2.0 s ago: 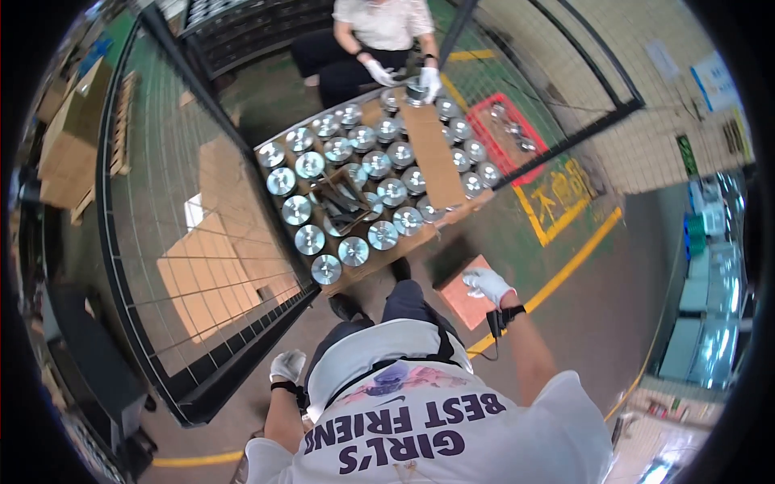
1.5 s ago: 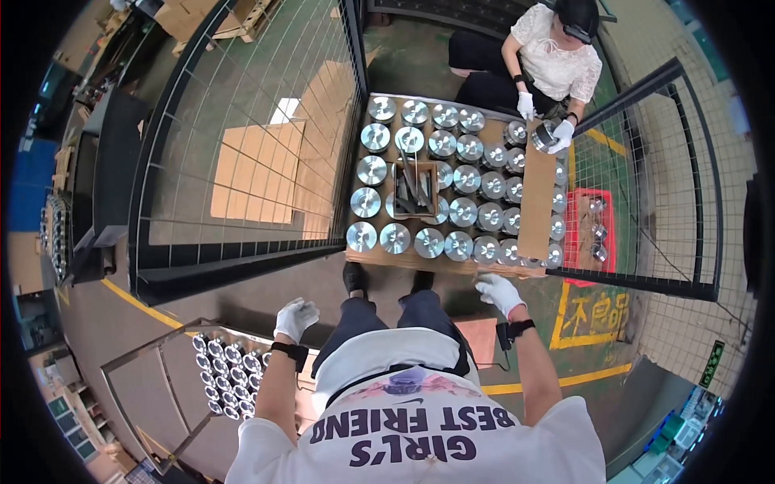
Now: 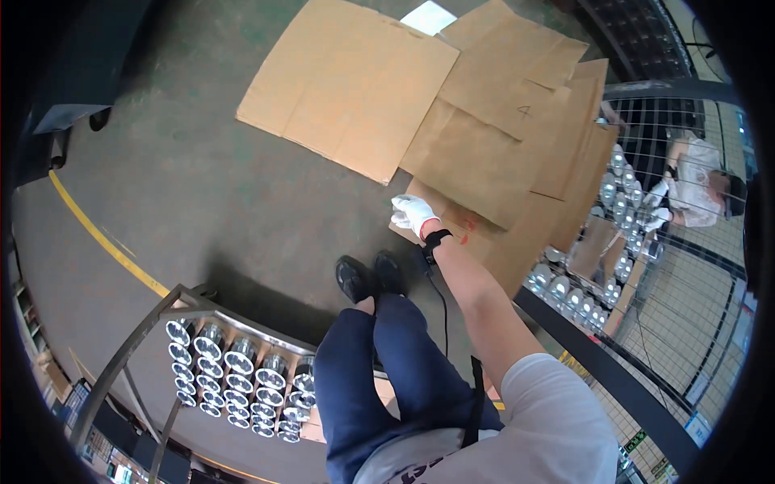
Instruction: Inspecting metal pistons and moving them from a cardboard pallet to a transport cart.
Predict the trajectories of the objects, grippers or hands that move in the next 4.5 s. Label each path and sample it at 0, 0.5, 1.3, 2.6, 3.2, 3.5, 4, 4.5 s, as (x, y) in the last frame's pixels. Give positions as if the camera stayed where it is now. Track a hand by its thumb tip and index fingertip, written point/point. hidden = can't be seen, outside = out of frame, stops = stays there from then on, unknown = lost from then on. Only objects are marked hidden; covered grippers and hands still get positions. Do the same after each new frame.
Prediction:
large flat cardboard sheet: (348, 88) (347, 97) (529, 108) (444, 133) stops
left hand: outside (325, 471)/(323, 468) (285, 469)/(287, 463) (252, 443)/(256, 439) (231, 340)/(233, 324) (327, 339)/(324, 318) (520, 382)/(508, 366) (567, 351)/(561, 335)
right hand: (393, 198)/(394, 198) (380, 170)/(387, 174) (524, 246)/(529, 268) (481, 266)/(478, 268) (493, 373)/(489, 369) (528, 393)/(524, 388) (558, 395)/(554, 392) (588, 381)/(585, 377)

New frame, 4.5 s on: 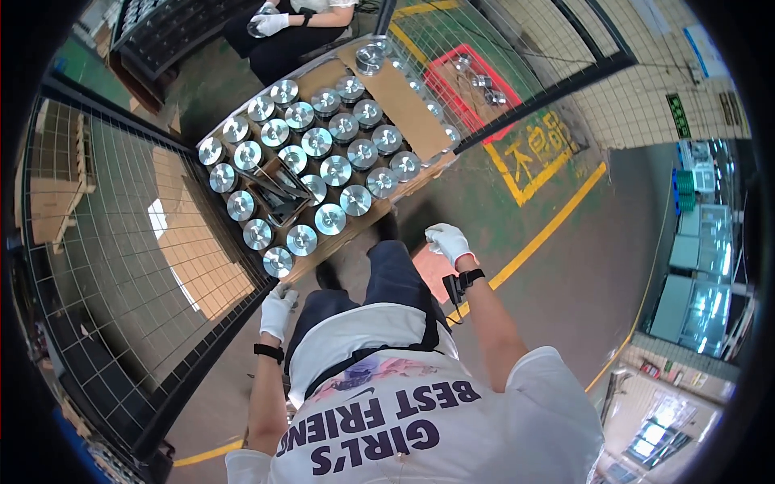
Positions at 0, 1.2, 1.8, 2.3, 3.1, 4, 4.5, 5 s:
metal piston with dark skirt: (381, 183) (381, 183) (381, 183) (381, 183) (377, 188) (404, 234) (394, 235) (402, 226)
left hand: (294, 292)/(291, 284) (353, 268)/(349, 263) (361, 238)/(357, 232) (370, 237)/(366, 230) (409, 227)/(405, 220) (393, 234)/(394, 217) stops
right hand: (429, 232)/(426, 232) (414, 184)/(407, 163) (412, 182)/(388, 160) (406, 184)/(383, 160) (388, 196)/(361, 177) (421, 235)/(394, 230) (397, 218)/(386, 210) (388, 206)/(387, 218)

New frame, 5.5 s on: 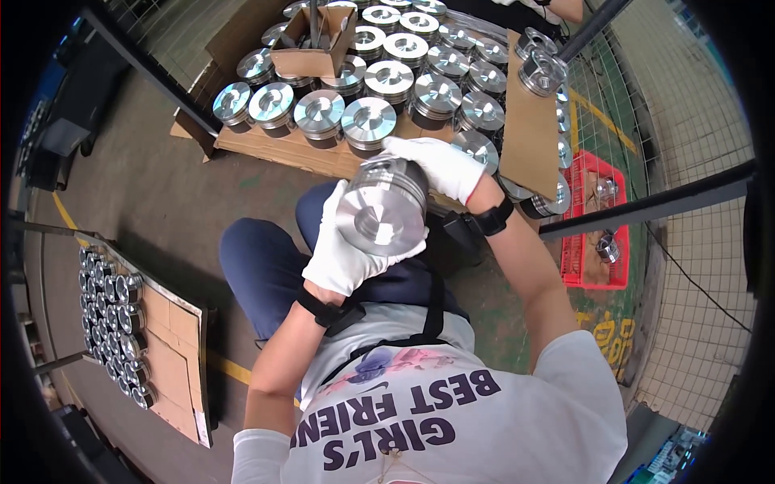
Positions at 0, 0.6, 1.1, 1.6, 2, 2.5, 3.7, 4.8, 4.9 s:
metal piston with dark skirt: (383, 208) (367, 196) (364, 195) (365, 192) (391, 187) (401, 194) (377, 185) (388, 191) (390, 191)
right hand: (391, 142)/(377, 155) (383, 151)/(365, 159) (376, 149)/(363, 157) (386, 143)/(369, 150) (406, 160)/(383, 160) (419, 141)/(395, 148) (399, 156)/(391, 153) (401, 171)/(405, 176) (400, 169)/(405, 176)

